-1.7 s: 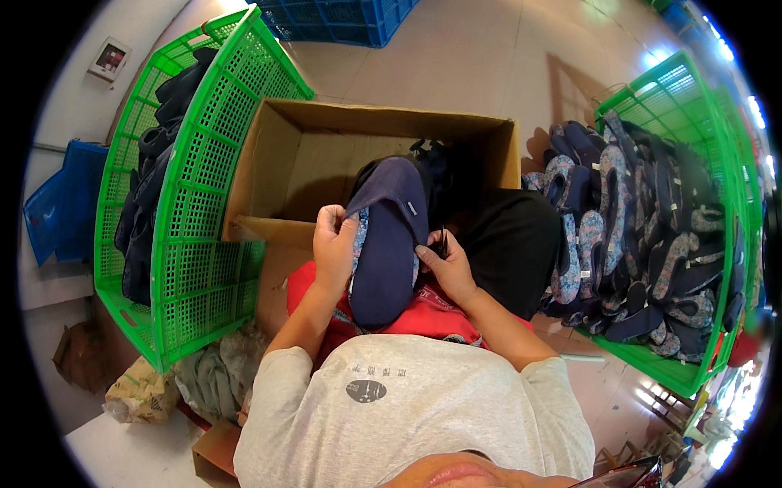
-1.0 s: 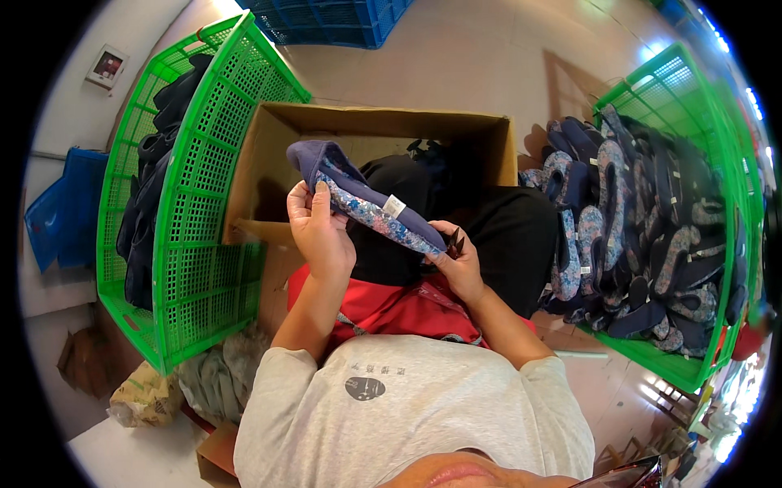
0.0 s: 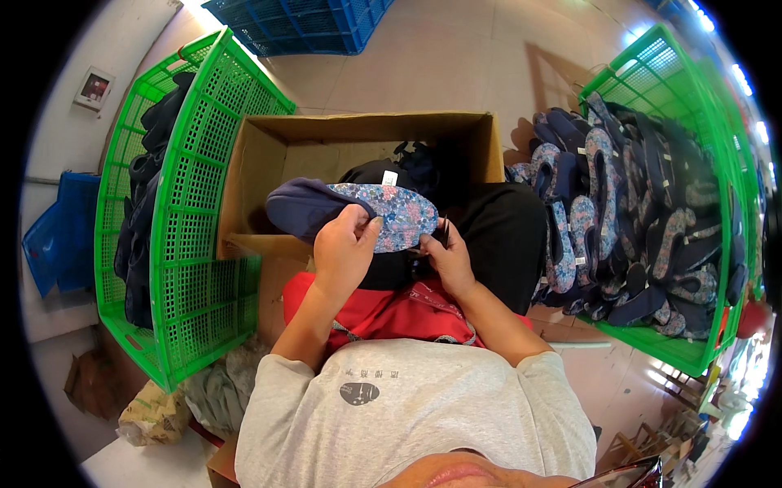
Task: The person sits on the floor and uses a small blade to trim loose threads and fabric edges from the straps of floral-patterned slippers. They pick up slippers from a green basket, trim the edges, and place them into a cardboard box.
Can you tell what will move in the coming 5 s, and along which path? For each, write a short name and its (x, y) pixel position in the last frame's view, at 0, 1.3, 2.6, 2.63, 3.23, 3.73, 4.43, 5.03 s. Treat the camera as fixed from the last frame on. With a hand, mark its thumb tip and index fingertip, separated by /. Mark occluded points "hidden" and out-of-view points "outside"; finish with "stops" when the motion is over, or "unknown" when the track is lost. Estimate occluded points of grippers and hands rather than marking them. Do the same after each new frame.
navy slipper with floral lining: (354, 213) (360, 245) (361, 247) (361, 247) (360, 247) (372, 237) (436, 181) (428, 237)
small black thread snips: (444, 232) (454, 225) (429, 239) (429, 239) (446, 248) (447, 249) (531, 212) (469, 250)
left hand: (378, 223)/(367, 224) (408, 211)/(405, 208) (413, 217)/(412, 213) (412, 217)/(412, 213) (413, 212)/(414, 203) (387, 178)/(391, 173) (445, 215)/(441, 194) (412, 223)/(411, 233)
right hand: (423, 236)/(423, 232) (445, 243)/(443, 213) (432, 245)/(426, 235) (432, 245)/(426, 235) (433, 277)/(428, 244) (426, 264)/(427, 246) (496, 224)/(503, 204) (441, 265)/(443, 245)

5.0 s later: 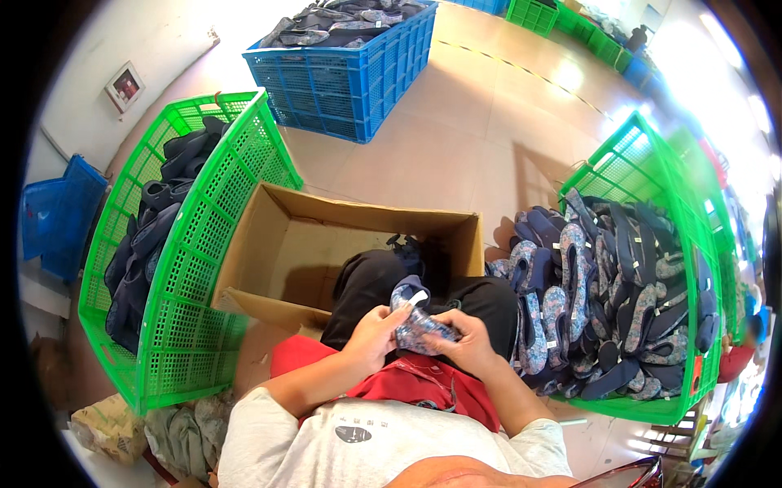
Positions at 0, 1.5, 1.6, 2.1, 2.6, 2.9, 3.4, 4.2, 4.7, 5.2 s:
navy slipper with floral lining: (415, 317) (379, 292) (382, 289) (379, 294) (369, 295) (369, 295) (377, 299) (372, 299) (357, 284) (361, 293)
small black thread snips: (450, 329) (401, 264) (405, 263) (396, 278) (388, 298) (390, 297) (402, 295) (390, 292) (373, 289) (375, 294)
left hand: (403, 305)/(400, 313) (364, 309)/(359, 299) (366, 304)/(359, 295) (362, 307)/(354, 303) (332, 291)/(334, 290) (349, 297)/(351, 280) (373, 314)/(373, 291) (366, 289)/(366, 272) (345, 253)/(343, 253) (346, 260)/(350, 247)
right hand: (425, 340)/(428, 325) (381, 270)/(383, 273) (384, 266)/(386, 269) (384, 274)/(394, 276) (372, 295)/(379, 294) (371, 298)/(371, 290) (392, 297)/(390, 298) (385, 302)/(391, 294) (370, 299)/(375, 292) (370, 305)/(375, 299)

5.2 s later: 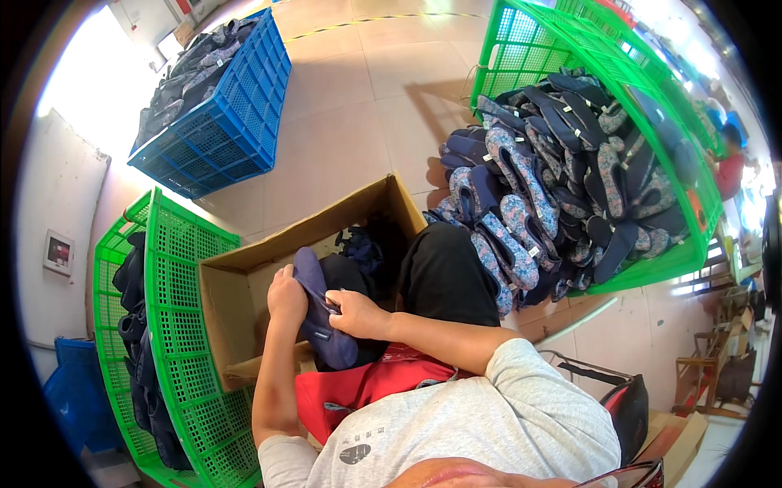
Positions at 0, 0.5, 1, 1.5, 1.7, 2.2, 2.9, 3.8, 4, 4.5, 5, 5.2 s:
navy slipper with floral lining: (323, 309) (327, 323) (333, 329) (326, 323) (320, 323) (323, 326) (314, 343) (338, 343) (340, 345) (351, 349) stops
small black thread snips: (331, 304) (366, 303) (377, 302) (384, 290) (397, 270) (391, 284) (407, 255) (387, 282) (386, 282) (399, 281) (386, 308) (389, 301)
left hand: (296, 286)/(293, 273) (267, 307)/(261, 290) (271, 310)/(288, 270) (277, 301)/(270, 280) (259, 302)/(252, 286) (261, 303)/(262, 298) (273, 371)/(218, 326) (354, 370)/(282, 345) (356, 375)/(288, 350) (371, 381)/(312, 363) unknown
right hand: (332, 316)/(334, 307) (353, 329)/(359, 323) (371, 333)/(376, 320) (367, 308)/(374, 299) (378, 283)/(374, 280) (365, 287)/(360, 296) (387, 257)/(378, 257) (370, 294)/(373, 294) (371, 292)/(371, 294) (383, 292)/(381, 293) (385, 308)/(387, 301) (386, 294)/(388, 294)

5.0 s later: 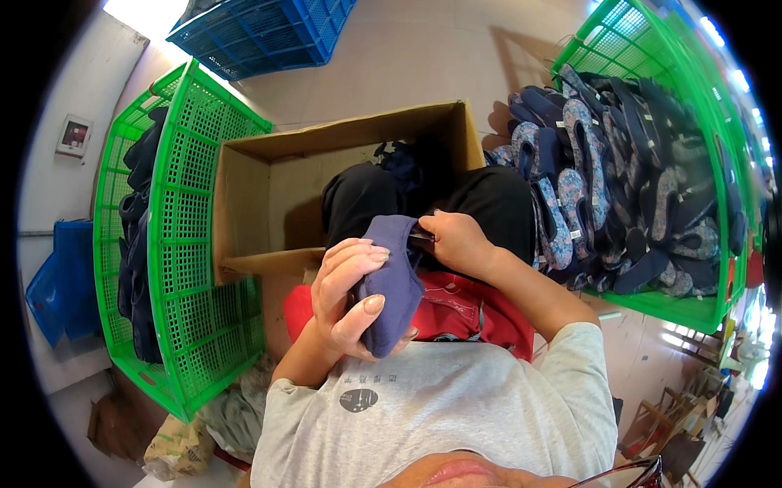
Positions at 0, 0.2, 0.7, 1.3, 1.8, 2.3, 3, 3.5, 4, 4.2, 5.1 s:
navy slipper with floral lining: (384, 279) (385, 280) (386, 278) (364, 278) (369, 251) (373, 240) (97, 189) hidden hidden hidden hidden
navy slipper with floral lining: (553, 224) (553, 224) (553, 224) (553, 224) (553, 224) (553, 224) (553, 224) (553, 224) (553, 224) (551, 222) (571, 159)
small black thread snips: (423, 238) (429, 232) (439, 217) (438, 217) (454, 189) (456, 192) (457, 197) (568, 187) hidden hidden hidden
right hand: (422, 238)/(426, 231) (429, 223)/(430, 224) (416, 223)/(417, 223) (417, 218)/(415, 225) (449, 185)/(435, 195) (483, 170)/(465, 176) (451, 188)/(442, 191) (565, 181)/(558, 175) (552, 259)/(556, 257) (557, 261)/(563, 264) (566, 217)/(570, 214)

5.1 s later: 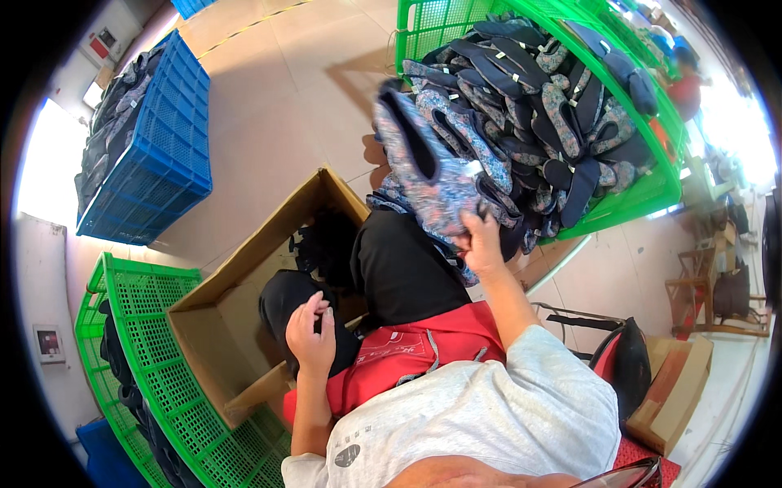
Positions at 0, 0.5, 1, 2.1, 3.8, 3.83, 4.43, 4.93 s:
navy slipper with floral lining: (425, 165) (279, 325) (318, 375) (312, 385) (314, 379) stops
small black thread snips: hidden (346, 342) (352, 301) (365, 266) (339, 317) (339, 317) (331, 312) (330, 311)
left hand: (326, 310)/(317, 293) (273, 333)/(242, 298) (315, 380)/(298, 344) (331, 326)/(324, 318) (318, 296)/(318, 304) (318, 296)/(318, 304) (321, 294)/(324, 303) (322, 293)/(326, 303)
right hand: (459, 214)/(463, 208) (343, 340)/(342, 341) (337, 323)/(328, 305) (347, 275)/(357, 282) (343, 317)/(346, 322) (343, 317)/(347, 322) (334, 312)/(338, 317) (333, 309)/(337, 316)

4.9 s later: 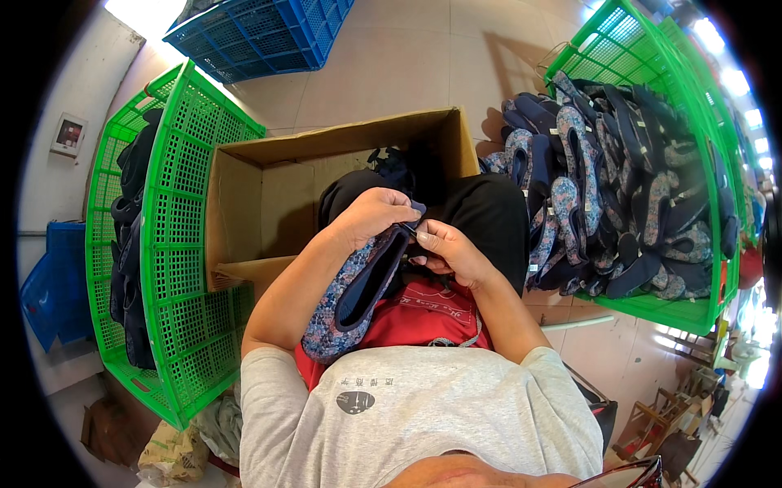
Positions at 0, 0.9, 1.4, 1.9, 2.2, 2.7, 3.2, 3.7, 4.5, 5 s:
navy slipper with floral lining: (357, 288) (357, 286) (356, 286) (362, 288) (366, 288) (372, 288) (372, 289) (371, 287) (370, 285) (407, 238)
small black thread snips: (414, 232) (414, 230) (421, 212) (399, 228) (401, 236) (405, 238) (405, 239) (415, 213) (416, 227) (449, 178)
left hand: (415, 212)/(413, 222) (417, 210)/(412, 220) (379, 207)/(382, 202) (371, 247)/(363, 245) (374, 241)/(368, 239) (385, 246)/(384, 243) (387, 248)/(387, 245) (388, 245)/(386, 243) (374, 237)/(381, 202) (402, 202)/(402, 160)
right hand: (420, 232)/(416, 241) (420, 229)/(421, 238) (427, 215)/(419, 219) (404, 227)/(393, 227) (406, 232)/(400, 238) (409, 238)/(412, 247) (410, 241)/(416, 249) (421, 212)/(414, 223) (403, 246)/(415, 215) (431, 184)/(438, 159)

